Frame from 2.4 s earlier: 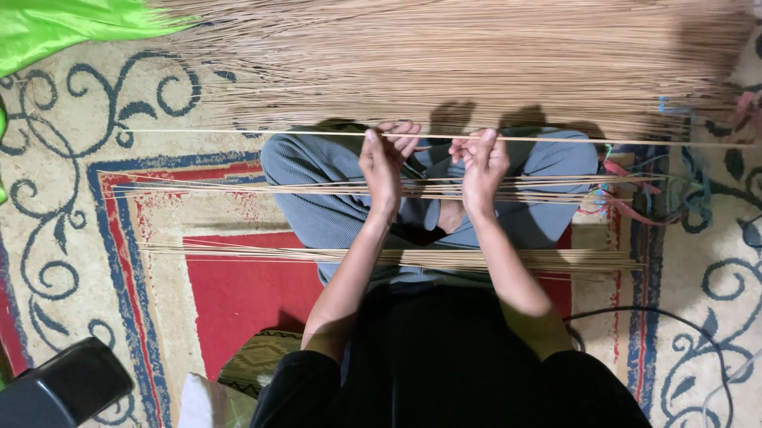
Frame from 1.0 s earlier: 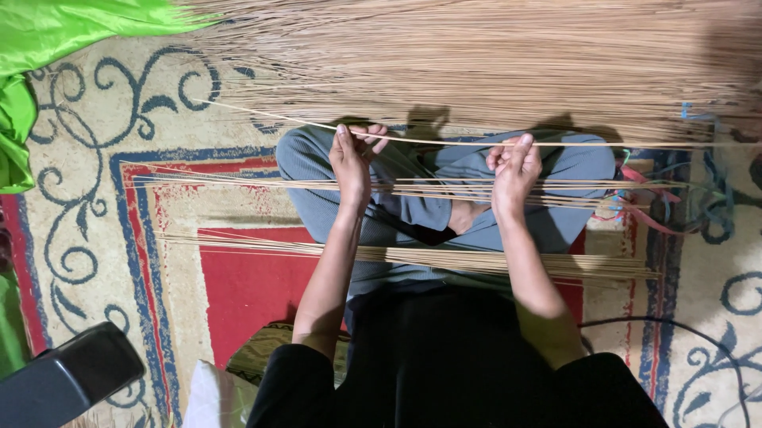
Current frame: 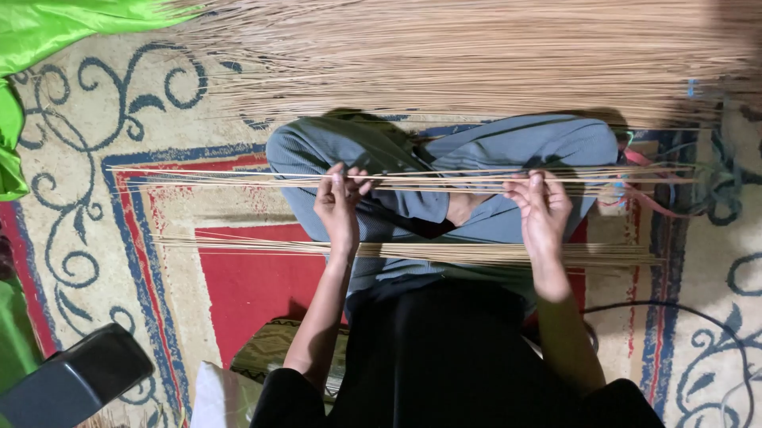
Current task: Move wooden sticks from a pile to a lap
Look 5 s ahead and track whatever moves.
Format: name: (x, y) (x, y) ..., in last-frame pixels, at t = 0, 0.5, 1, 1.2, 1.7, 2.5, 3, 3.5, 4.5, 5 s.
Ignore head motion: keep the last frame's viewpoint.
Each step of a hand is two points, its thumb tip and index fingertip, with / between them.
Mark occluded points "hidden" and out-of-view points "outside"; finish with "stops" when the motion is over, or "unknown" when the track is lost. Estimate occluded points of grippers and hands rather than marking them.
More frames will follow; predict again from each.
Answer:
thin wooden stick: hidden hidden hidden hidden hidden hidden (350, 105) (306, 117) (282, 128) (288, 125)
left hand: (336, 175)/(342, 165) (369, 190)/(374, 202) (404, 84)/(405, 86) (389, 71)/(399, 54) (388, 72)/(412, 44) (369, 48)/(373, 47) (396, 105)/(374, 89) (352, 120)/(348, 102) (415, 127)/(422, 120) (388, 123)/(403, 115)
right hand: (537, 177)/(532, 171) (527, 190)/(515, 206) (506, 85)/(508, 83) (499, 67)/(494, 61) (505, 59)/(492, 49) (521, 54)/(531, 55) (461, 98)/(493, 111) (541, 111)/(531, 107) (507, 133)/(496, 127) (527, 129)/(522, 119)

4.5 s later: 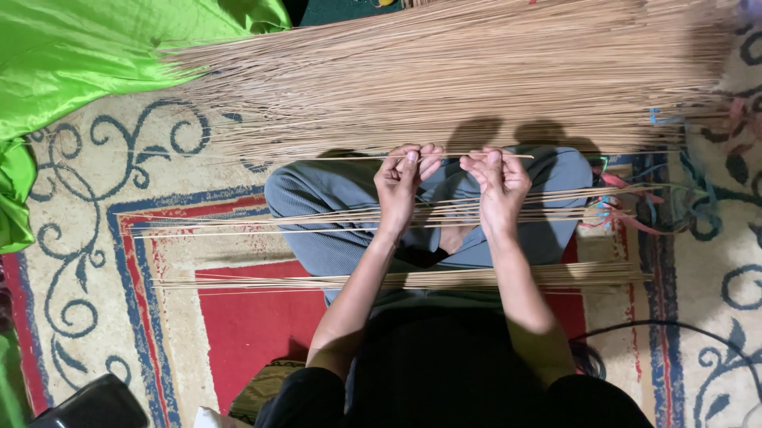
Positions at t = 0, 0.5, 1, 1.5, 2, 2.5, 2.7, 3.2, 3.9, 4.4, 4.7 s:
thin wooden stick: (292, 160) (297, 157) (308, 150) (410, 158) (416, 162) (416, 163) (419, 168) (420, 166) (424, 174) (401, 196) (404, 230)
left hand: (413, 153)/(418, 147) (388, 151)/(401, 144) (396, 155)/(416, 157) (374, 157)/(396, 155) (399, 155)/(421, 158) (370, 163)/(389, 159) (378, 161)/(399, 163) (392, 162)/(414, 155) (328, 175)/(356, 172) (330, 197)/(338, 187) (354, 230)/(359, 229)
right hand: (497, 154)/(486, 150) (514, 150)/(509, 141) (524, 151)/(503, 152) (500, 153)/(485, 151) (495, 154)/(477, 155) (476, 159)/(464, 159) (485, 159)/(465, 163) (465, 166)/(454, 165) (492, 167)/(479, 163) (512, 184)/(508, 182) (498, 224)/(492, 221)

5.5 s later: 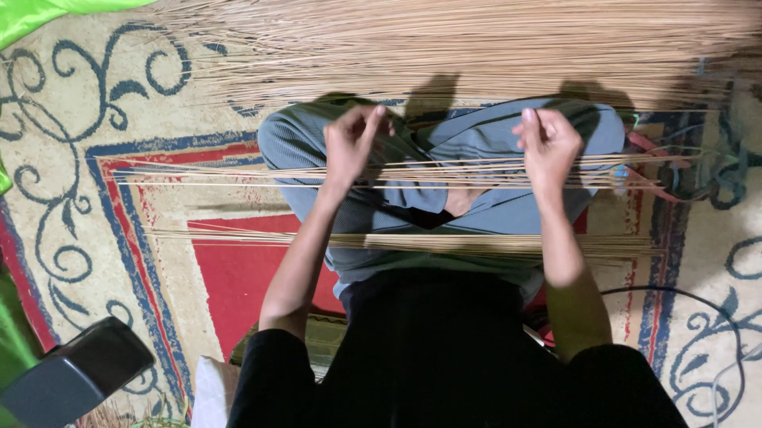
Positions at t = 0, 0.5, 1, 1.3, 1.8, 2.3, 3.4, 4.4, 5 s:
thin wooden stick: hidden hidden hidden hidden outside (375, 57) (307, 110) (308, 92) (417, 97)
left hand: (390, 108)/(391, 116) (395, 30)/(403, 20) (405, 29)/(408, 24) (405, 27)/(409, 22) outside (342, 63)/(339, 47) (377, 95)/(397, 87) (380, 92)/(396, 85) (400, 93)/(418, 91)
right hand: (528, 110)/(521, 117) (499, 25)/(493, 16) (493, 17)/(490, 13) (498, 24)/(492, 16) outside (521, 39)/(546, 46) (566, 92)/(547, 85) (541, 92)/(528, 86) (530, 98)/(508, 95)

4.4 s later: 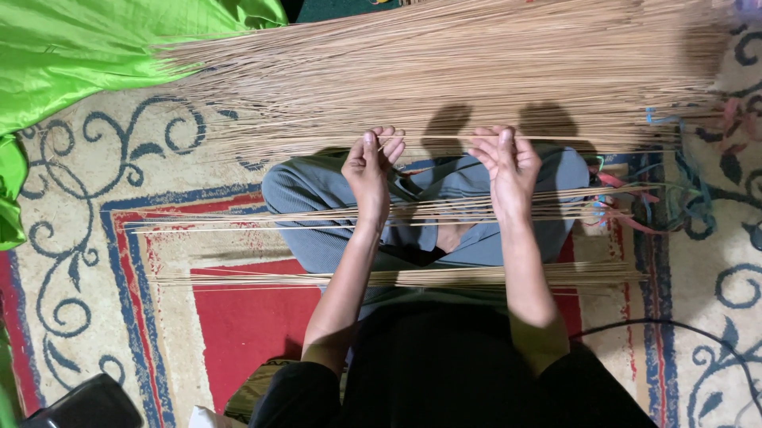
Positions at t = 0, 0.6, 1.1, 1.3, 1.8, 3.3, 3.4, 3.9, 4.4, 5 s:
thin wooden stick: (304, 138) (400, 139) (412, 151) (409, 151) (407, 153) (400, 184) (400, 196) (403, 209) hidden hidden
left hand: (367, 136)/(381, 130) (384, 136)/(400, 134) (338, 143)/(357, 141) (344, 143)/(361, 143) (314, 149)/(338, 149) (326, 185)/(330, 179) (329, 197)/(334, 196) (340, 208)/(346, 223) (374, 116)/(374, 113) (375, 118)/(390, 98)
right hand: (506, 131)/(495, 126) (498, 136)/(479, 135) (506, 136)/(492, 145) (507, 133)/(495, 141) (512, 143)/(497, 149) (520, 179)/(520, 175) (516, 193)/(519, 185) (511, 206)/(509, 209) (489, 112)/(491, 110) (497, 99)/(488, 91)

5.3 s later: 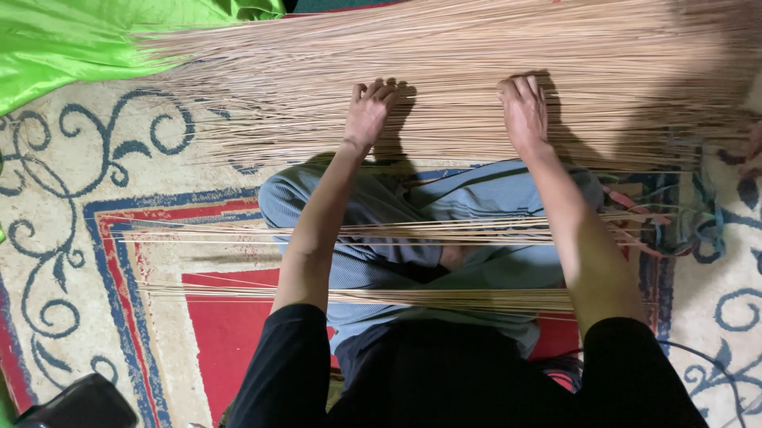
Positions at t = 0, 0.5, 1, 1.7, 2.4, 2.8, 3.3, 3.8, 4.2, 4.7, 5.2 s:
thin wooden stick: hidden (430, 92) (395, 143) (279, 171) (267, 168) (269, 166) (292, 170) (330, 168) (335, 169) (334, 172) (390, 179)
left hand: (375, 113)/(397, 92) (351, 93)/(330, 79) (301, 143)/(297, 122) (376, 168)/(388, 159) (376, 167)/(397, 169) (380, 169)/(398, 177) (358, 170)/(381, 167) (383, 173)/(410, 173) (390, 174)/(415, 173) (363, 174)/(388, 175) (362, 169)/(392, 173)
right hand: (499, 95)/(499, 89) (504, 93)/(505, 91) (562, 135)/(571, 133) (513, 164)/(505, 158) (514, 172)/(487, 172) (515, 172)/(488, 172) (512, 176)/(489, 172) (508, 176)/(481, 176) (469, 182)/(451, 179) (504, 171)/(480, 176) (493, 174)/(474, 176)

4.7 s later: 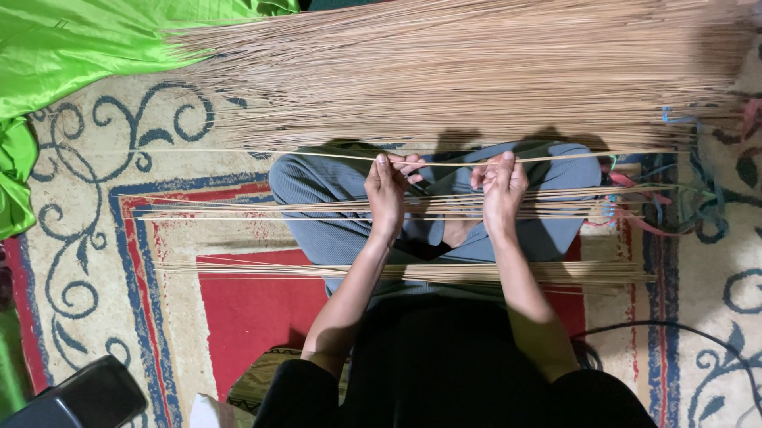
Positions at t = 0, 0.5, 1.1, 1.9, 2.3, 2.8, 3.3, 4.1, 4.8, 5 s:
thin wooden stick: (351, 157) (404, 163) (437, 162) (453, 168) (461, 169) (451, 165) (451, 164) (422, 164) (361, 161) (345, 169)
left hand: (378, 158)/(402, 160) (377, 154)/(405, 158) (362, 155)/(391, 158) (351, 155)/(381, 161) (348, 152)/(377, 161) (314, 151)/(345, 159) (310, 156)/(337, 154) (266, 159)/(295, 162) (347, 161)/(361, 151) (361, 167)/(380, 163)
right hand: (512, 154)/(489, 160) (502, 156)/(483, 161) (498, 154)/(477, 159) (495, 160)/(476, 168) (498, 160)/(479, 167) (510, 153)/(492, 161) (498, 156)/(481, 162) (566, 155)/(545, 155) (513, 159)/(496, 158) (518, 159)/(498, 158)

